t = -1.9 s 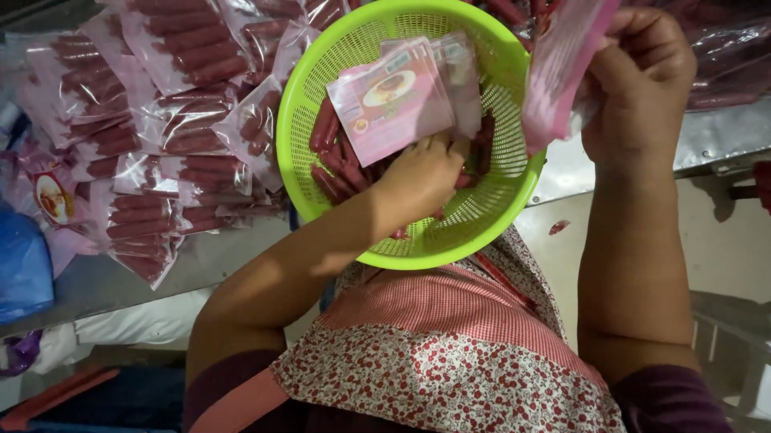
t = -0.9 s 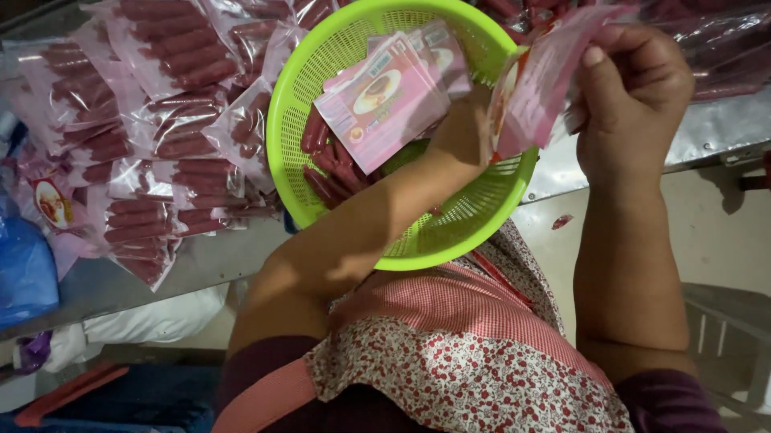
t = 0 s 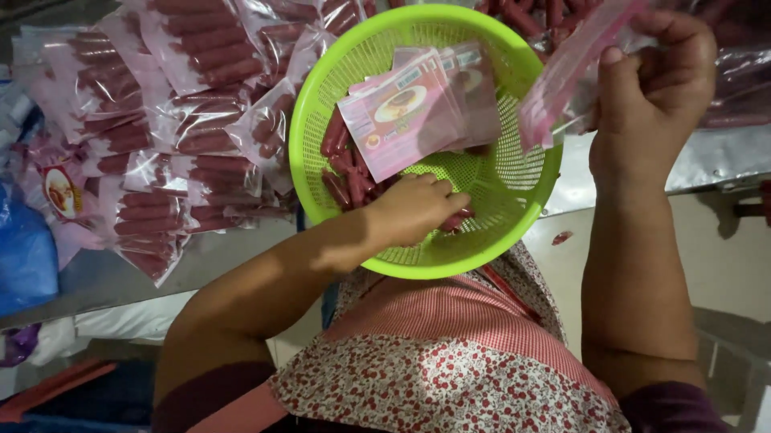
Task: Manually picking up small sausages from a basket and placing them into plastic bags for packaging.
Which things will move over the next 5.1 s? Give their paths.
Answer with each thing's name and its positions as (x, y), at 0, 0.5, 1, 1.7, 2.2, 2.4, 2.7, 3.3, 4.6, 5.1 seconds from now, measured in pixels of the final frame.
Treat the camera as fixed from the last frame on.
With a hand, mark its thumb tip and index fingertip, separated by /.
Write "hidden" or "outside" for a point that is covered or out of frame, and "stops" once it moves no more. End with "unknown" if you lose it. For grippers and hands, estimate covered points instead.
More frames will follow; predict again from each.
pink plastic packaging bag: (569, 75) (529, 83) (435, 136) (432, 155) (437, 157) (434, 162) (445, 159) (441, 155) (420, 131) (421, 130)
handful of red sausages: (453, 219) (435, 174) (396, 207) (374, 197) (404, 185) (406, 169) (413, 157) (435, 166) (406, 136) (404, 134)
left hand: (422, 213)/(458, 209) (443, 210)/(450, 153) (397, 207)/(425, 184) (384, 189)/(406, 161) (401, 220)/(415, 165) (416, 198)/(410, 142) (419, 175)/(419, 138) (437, 169)/(438, 145) (413, 187)/(400, 105) (409, 177)/(398, 110)
right hand: (616, 46)/(647, 34) (574, 49)/(569, 35) (434, 134)/(419, 120) (438, 146)/(429, 140) (434, 140)/(427, 133) (433, 138)/(424, 134) (446, 120)/(437, 115) (433, 134)/(427, 125) (449, 115)/(439, 111) (440, 127)/(433, 113)

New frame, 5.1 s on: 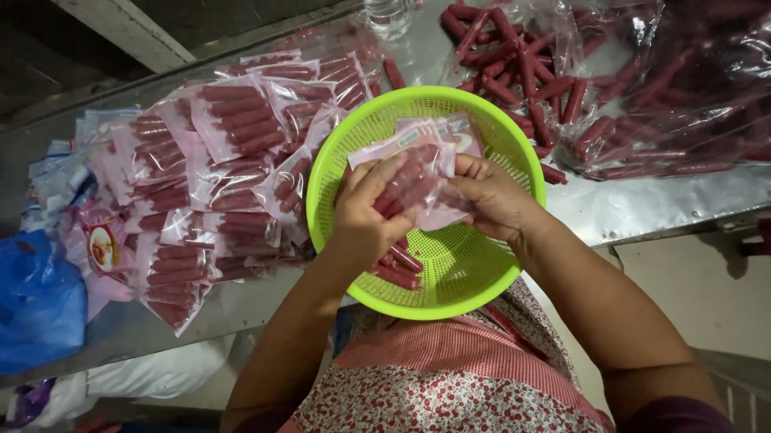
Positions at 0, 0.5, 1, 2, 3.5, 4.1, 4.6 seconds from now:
pink plastic packaging bag: (422, 183) (423, 184) (429, 182) (435, 187) (449, 171) (449, 175) (449, 183)
handful of red sausages: (407, 186) (392, 189) (398, 197) (408, 190) (449, 177) (452, 179) (449, 186)
left hand: (413, 223)/(401, 167) (398, 224)/(376, 180) (395, 221)/(376, 205) (382, 224)/(379, 178) (409, 199)/(396, 186) (414, 219)/(407, 212) (415, 185)/(395, 157)
right hand: (438, 180)/(431, 169) (439, 183)/(436, 168) (438, 194)/(433, 171) (444, 184)/(432, 174) (484, 147)/(451, 155) (497, 139)/(447, 144) (484, 150)/(437, 159)

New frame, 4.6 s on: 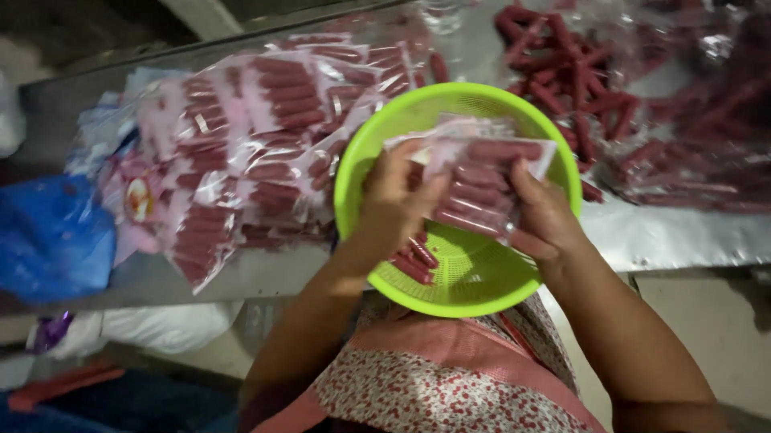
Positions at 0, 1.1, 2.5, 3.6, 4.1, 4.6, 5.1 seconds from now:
pink plastic packaging bag: (484, 184) (327, 102) (349, 120) stops
pink plastic packaging bag: (424, 151) (424, 151) (490, 164) (490, 204) (488, 184) (519, 183) (553, 188)
handful of red sausages: (484, 186) (336, 107) (355, 125) stops
left hand: (453, 180)/(436, 150) (309, 104)/(309, 83) (497, 207)/(497, 195) (499, 185)/(497, 171) (476, 156)/(477, 136) (509, 204)/(511, 178) (485, 245)/(496, 218)
right hand: (527, 155)/(476, 159) (497, 178)/(491, 173) (546, 212)/(561, 206) (501, 200)/(501, 194) (508, 188)/(505, 203) (512, 183)/(509, 184) (567, 169)/(579, 152)

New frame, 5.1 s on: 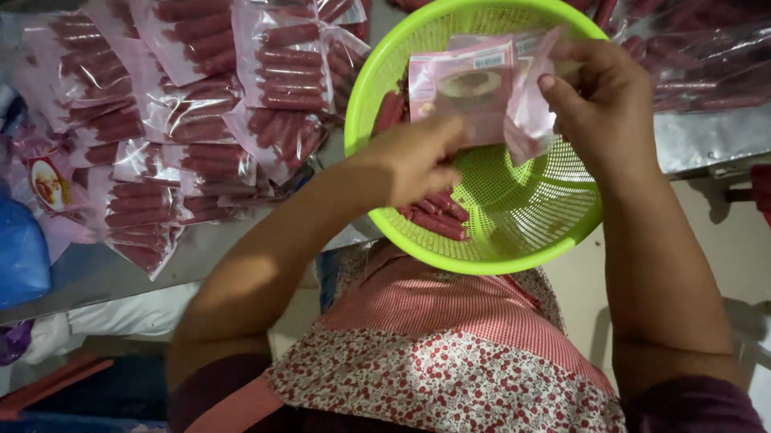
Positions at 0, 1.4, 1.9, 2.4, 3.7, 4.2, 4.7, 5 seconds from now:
pink plastic packaging bag: (532, 102) (500, 122) (503, 137) (506, 135) (492, 127) (490, 126) (489, 128) (507, 105)
handful of red sausages: (428, 198) (430, 83) (461, 122) (458, 152) (489, 120) (488, 119) (486, 135) (503, 114)
left hand: (458, 183)/(468, 150) (460, 108)/(456, 93) (485, 159)/(479, 102) (491, 155)/(495, 134) (416, 199)/(428, 207) (471, 137)/(486, 116) (474, 142)/(482, 126) (491, 122)/(519, 78)
right hand: (544, 80)/(557, 57) (518, 100)/(504, 78) (498, 105)/(481, 96) (506, 102)/(486, 93) (511, 96)/(497, 89) (500, 100)/(482, 92) (500, 105)/(484, 89) (515, 139)/(497, 51)

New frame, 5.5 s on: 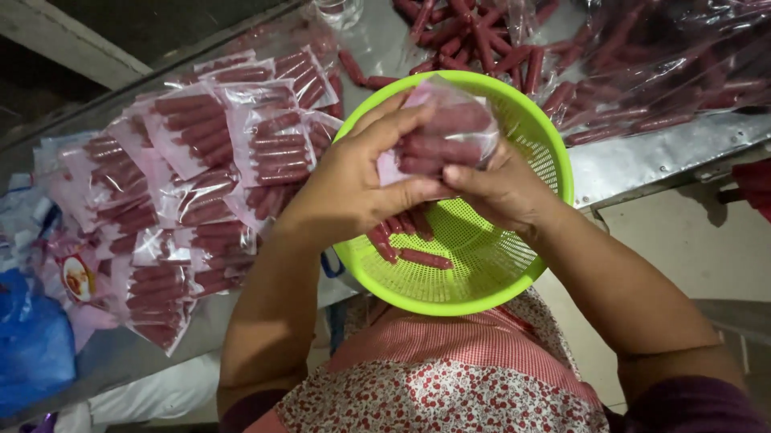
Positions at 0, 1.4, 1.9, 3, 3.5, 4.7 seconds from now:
pink plastic packaging bag: (438, 135) (429, 165) (427, 167) (246, 116) (248, 132) (248, 132)
pink plastic packaging bag: (404, 146) (404, 146) (404, 146) (404, 146) (413, 160) (412, 197)
handful of red sausages: (442, 138) (436, 174) (432, 179) (255, 119) (255, 134) (255, 134)
left hand: (433, 189)/(431, 104) (396, 139)/(400, 122) (389, 111)/(393, 98) (233, 144)/(223, 127) (409, 163)/(379, 156) (394, 122)/(374, 79)
right hand: (445, 177)/(424, 104) (461, 132)/(433, 139) (453, 136)/(432, 146) (452, 144)/(444, 129) (481, 130)/(479, 116) (422, 193)/(433, 197)

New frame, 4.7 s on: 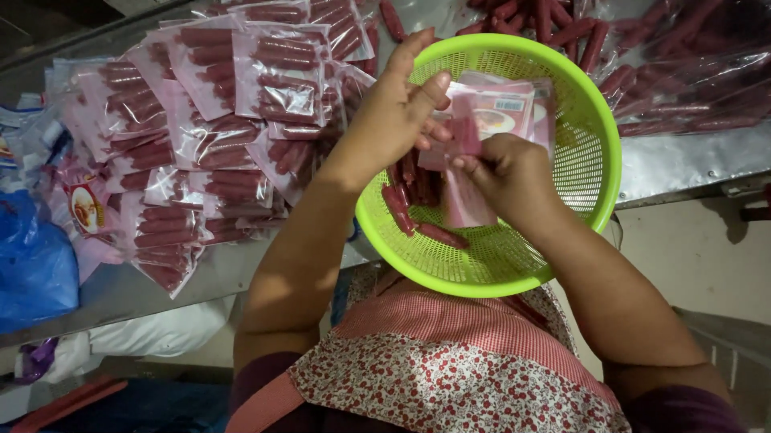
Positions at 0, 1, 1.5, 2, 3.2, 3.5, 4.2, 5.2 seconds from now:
pink plastic packaging bag: (467, 162) (516, 113) (498, 122) (517, 111) (517, 115) (507, 115) (492, 117) (442, 154)
pink bag with red label: (470, 198) (471, 182) stops
handful of red sausages: (412, 192) (412, 192) (412, 192) (412, 192) (424, 142) (426, 191) (418, 235) (396, 237)
left hand: (448, 79)/(429, 29) (487, 117)/(496, 100) (475, 119)/(473, 127) (408, 157)/(413, 123) (421, 183)/(433, 108) (445, 186)/(426, 217) (385, 259)/(430, 235) (392, 236)/(426, 194)
right hand: (458, 165)/(469, 171) (521, 105)/(531, 132) (505, 113)/(512, 129) (529, 108)/(539, 107) (531, 108)/(529, 106) (529, 111)/(530, 105) (510, 109)/(512, 104) (450, 184)/(431, 166)

